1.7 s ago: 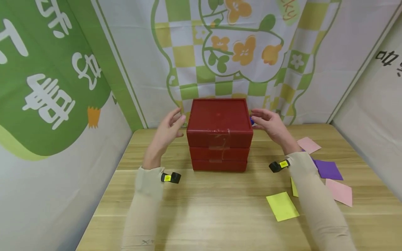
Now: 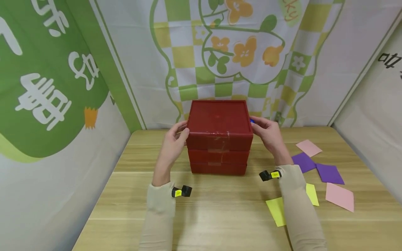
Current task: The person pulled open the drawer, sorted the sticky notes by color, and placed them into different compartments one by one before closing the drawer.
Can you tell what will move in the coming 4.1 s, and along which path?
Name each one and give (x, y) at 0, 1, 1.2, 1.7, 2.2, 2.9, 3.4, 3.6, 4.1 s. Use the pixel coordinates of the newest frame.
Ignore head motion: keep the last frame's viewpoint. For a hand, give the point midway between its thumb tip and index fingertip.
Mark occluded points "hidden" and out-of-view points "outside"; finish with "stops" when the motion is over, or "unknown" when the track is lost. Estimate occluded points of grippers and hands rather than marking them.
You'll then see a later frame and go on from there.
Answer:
red top drawer with blue knob: (251, 125) (253, 127) (255, 127) (259, 127) (264, 127) stops
right hand: (243, 121) (249, 121) (252, 121) (261, 121) (272, 122) (275, 123) (283, 122) (285, 125) (289, 132)

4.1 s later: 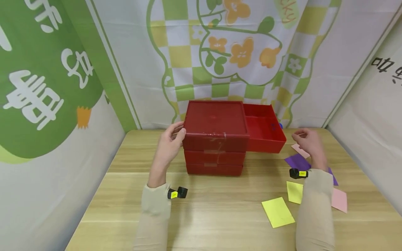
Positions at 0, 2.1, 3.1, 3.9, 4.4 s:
pink sticky note: (300, 150) (300, 150) (294, 145) (302, 141) (309, 131)
right hand: (285, 134) (292, 153) (291, 151) (299, 139) (305, 130)

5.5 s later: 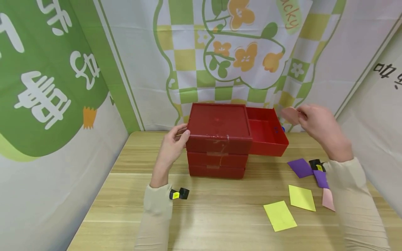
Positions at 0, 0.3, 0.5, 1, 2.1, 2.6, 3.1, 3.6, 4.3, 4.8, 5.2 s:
pink sticky note: (291, 116) (283, 116) (280, 115) (267, 112) (258, 126) (259, 133) stops
right hand: (290, 115) (284, 117) (280, 116) (266, 113) (256, 128) (265, 125) (283, 133) (306, 152) (322, 176) (327, 189) (330, 193)

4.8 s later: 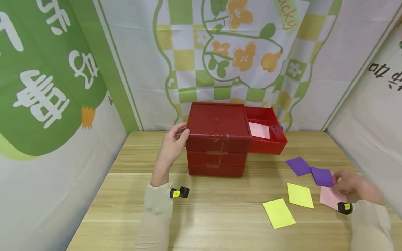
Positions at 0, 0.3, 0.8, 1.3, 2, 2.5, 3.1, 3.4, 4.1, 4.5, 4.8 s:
pink sticky note: (332, 198) (333, 198) (332, 198) (329, 172) (324, 137) (294, 110) (271, 117) (267, 131) (263, 134) (259, 133) (259, 133)

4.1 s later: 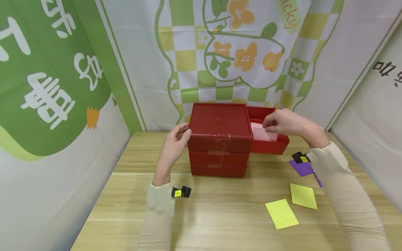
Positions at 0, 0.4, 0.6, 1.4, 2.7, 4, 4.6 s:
red top drawer with blue knob: (268, 132) (268, 132) (268, 132) (268, 132) (266, 130) (251, 128) (251, 128)
right hand: (259, 130) (266, 117) (274, 115) (278, 122) (274, 125) (246, 125) (250, 125)

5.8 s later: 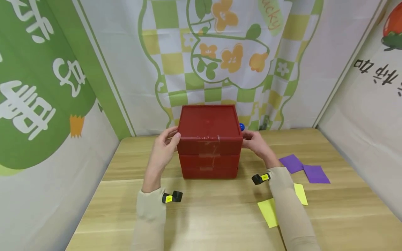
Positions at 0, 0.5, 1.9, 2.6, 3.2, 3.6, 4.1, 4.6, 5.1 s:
red middle drawer with blue knob: hidden (243, 154) (256, 145) stops
purple sticky note: (291, 164) (291, 164) (291, 164) (291, 164) (291, 164) (289, 163) (287, 164) (288, 158) (290, 134)
right hand: (231, 139) (237, 138) (260, 140) (269, 143) (283, 153) (285, 158) (284, 160) (284, 150) (291, 130)

